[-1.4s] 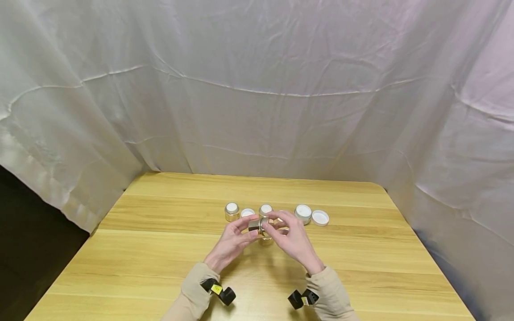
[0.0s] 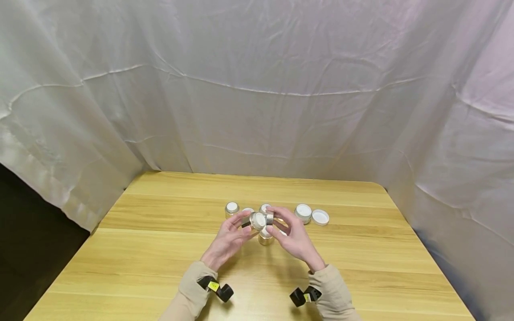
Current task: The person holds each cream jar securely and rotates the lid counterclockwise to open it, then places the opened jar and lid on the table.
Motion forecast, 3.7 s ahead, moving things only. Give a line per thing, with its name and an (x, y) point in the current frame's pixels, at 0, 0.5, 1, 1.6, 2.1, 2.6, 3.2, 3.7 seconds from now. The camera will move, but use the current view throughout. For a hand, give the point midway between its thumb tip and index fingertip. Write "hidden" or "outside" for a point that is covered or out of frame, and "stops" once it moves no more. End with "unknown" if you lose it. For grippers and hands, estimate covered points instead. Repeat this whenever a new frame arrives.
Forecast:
small glass cream jar: (254, 221) (245, 217) (225, 208) (213, 208) (213, 217) (218, 225) (224, 231) (228, 232)
silver jar lid with white lining: (270, 218) (267, 219) (251, 231) (240, 248) (242, 238) stops
left hand: (253, 221) (246, 218) (226, 209) (217, 210) (219, 219) (223, 226) (229, 232) (233, 233)
right hand: (267, 218) (264, 218) (248, 231) (240, 246) (244, 235) (248, 235) (248, 254) (245, 257)

